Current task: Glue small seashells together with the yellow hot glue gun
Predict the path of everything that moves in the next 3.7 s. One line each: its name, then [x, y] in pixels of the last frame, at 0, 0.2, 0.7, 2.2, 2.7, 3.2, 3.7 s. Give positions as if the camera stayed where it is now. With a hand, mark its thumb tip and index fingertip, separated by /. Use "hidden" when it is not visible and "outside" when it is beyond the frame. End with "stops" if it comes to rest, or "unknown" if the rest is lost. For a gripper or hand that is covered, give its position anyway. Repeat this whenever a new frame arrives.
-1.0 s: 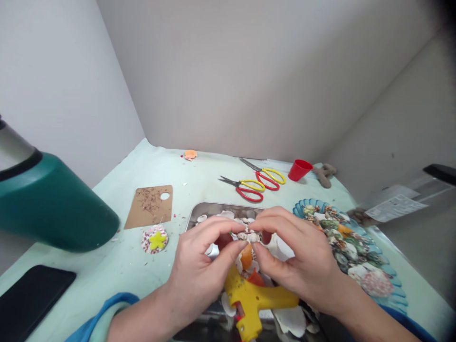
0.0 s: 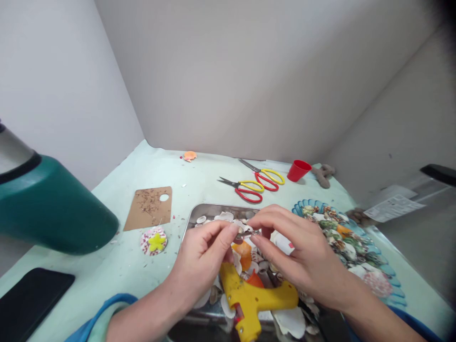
left hand: [238, 224]/[242, 241] [244, 237]/[244, 226] [243, 236]/[245, 230] [243, 235]/[247, 247] [242, 228]/[249, 243] [237, 224]/[241, 227] [242, 229]/[241, 232]
right hand: [257, 238]/[248, 230] [258, 236]/[248, 232] [255, 237]/[249, 234] [255, 249]/[243, 232] [256, 241]/[239, 230] [256, 238]/[250, 231] [257, 236]/[251, 229]

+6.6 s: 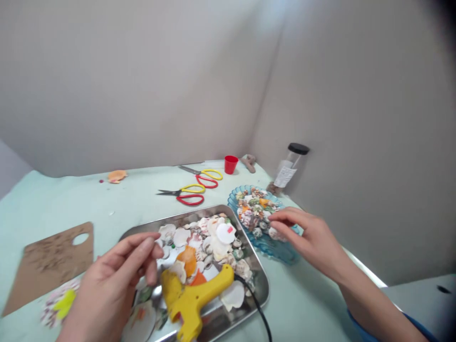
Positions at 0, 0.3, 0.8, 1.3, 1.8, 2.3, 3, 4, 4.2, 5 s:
yellow hot glue gun: [191, 300] [189, 301] [215, 249] [231, 217] [235, 217] [232, 226] [239, 230] [239, 294] [238, 250] [206, 249]
orange scallop shell: [187, 259] [187, 259] [187, 259] [187, 259] [187, 259] [187, 259] [187, 259] [166, 291] [159, 313] [151, 309]
left hand: [156, 239]/[158, 238] [145, 236]/[154, 237] [138, 232]/[144, 233] [156, 275]/[162, 283] [167, 266]/[163, 275] [142, 252]/[152, 253] [138, 259]/[146, 259] [152, 289]/[159, 302] [153, 293]/[160, 305] [132, 270]/[141, 277]
right hand: [273, 224]/[267, 224] [213, 300]/[200, 289] [220, 260]/[215, 245] [229, 238]/[241, 250] [230, 241]/[246, 251] [224, 253]/[240, 262] [229, 247]/[246, 252] [241, 321]/[244, 308] [237, 276]/[245, 271] [204, 274]/[222, 267]

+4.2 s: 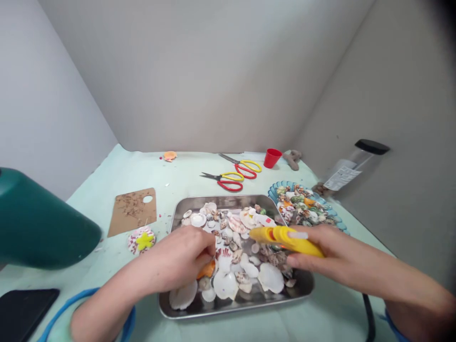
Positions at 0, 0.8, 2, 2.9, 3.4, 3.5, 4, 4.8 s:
yellow hot glue gun: [285, 237] [252, 229] hidden [269, 214] [275, 224] [274, 227] [270, 225] [273, 228]
left hand: [207, 251]/[211, 262] [192, 228]/[197, 236] [212, 218]/[210, 219] [211, 209]/[205, 210] [210, 209]/[208, 210] [210, 209]/[208, 211] [211, 211]/[211, 213] [212, 218]/[210, 217]
right hand: [287, 258]/[292, 258] [255, 248]/[269, 248] unknown

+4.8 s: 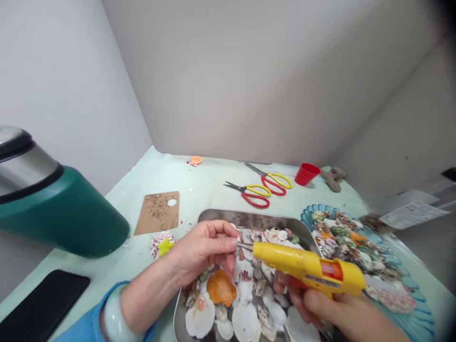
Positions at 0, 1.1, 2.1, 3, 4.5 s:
left hand: [241, 242]/[238, 240] [242, 249]/[238, 247] [242, 250]/[240, 248] stops
right hand: [301, 293]/[280, 293] [301, 304]/[280, 311] [304, 301]/[281, 305] [305, 300]/[284, 304] [308, 295]/[286, 298]

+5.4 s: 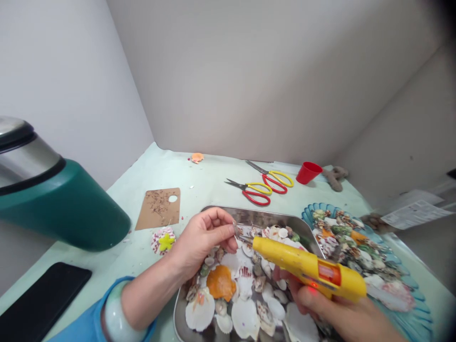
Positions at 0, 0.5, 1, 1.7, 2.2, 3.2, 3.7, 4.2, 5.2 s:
left hand: [240, 226]/[235, 226] [243, 230]/[235, 229] [243, 230]/[235, 230] [242, 233]/[236, 232] [241, 230]/[235, 229] [242, 233]/[235, 231] [244, 234]/[236, 234] [244, 237]/[237, 236] [243, 238]/[238, 237]
right hand: [293, 286]/[281, 279] [293, 290]/[286, 275] [294, 292]/[286, 268] [295, 288]/[285, 262] [294, 291]/[284, 263] [293, 290]/[284, 264] [295, 290]/[286, 264] [294, 290]/[285, 260] [294, 290]/[285, 268]

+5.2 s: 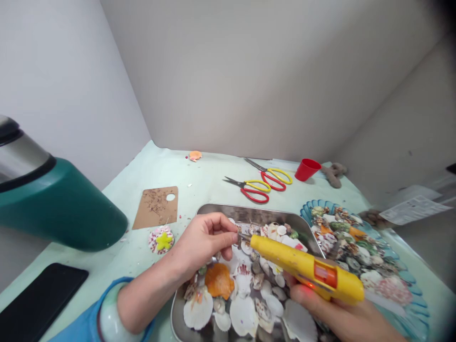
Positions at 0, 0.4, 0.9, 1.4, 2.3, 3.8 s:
yellow hot glue gun: [312, 268] [311, 269] [309, 271] [276, 306] [248, 299] [248, 299]
small brown-speckled seashell: [239, 233] [238, 233] [236, 229] [229, 222] [229, 222] [241, 249]
left hand: [242, 236]/[236, 236] [241, 235]/[235, 234] [238, 230]/[233, 229] [230, 219]/[226, 219] [231, 220]/[228, 220] [245, 246]/[242, 244]
right hand: [292, 288]/[284, 266] [292, 289]/[285, 266] [289, 289]/[284, 277] [279, 313]/[270, 302] [238, 233]/[238, 239] [251, 244]/[248, 247]

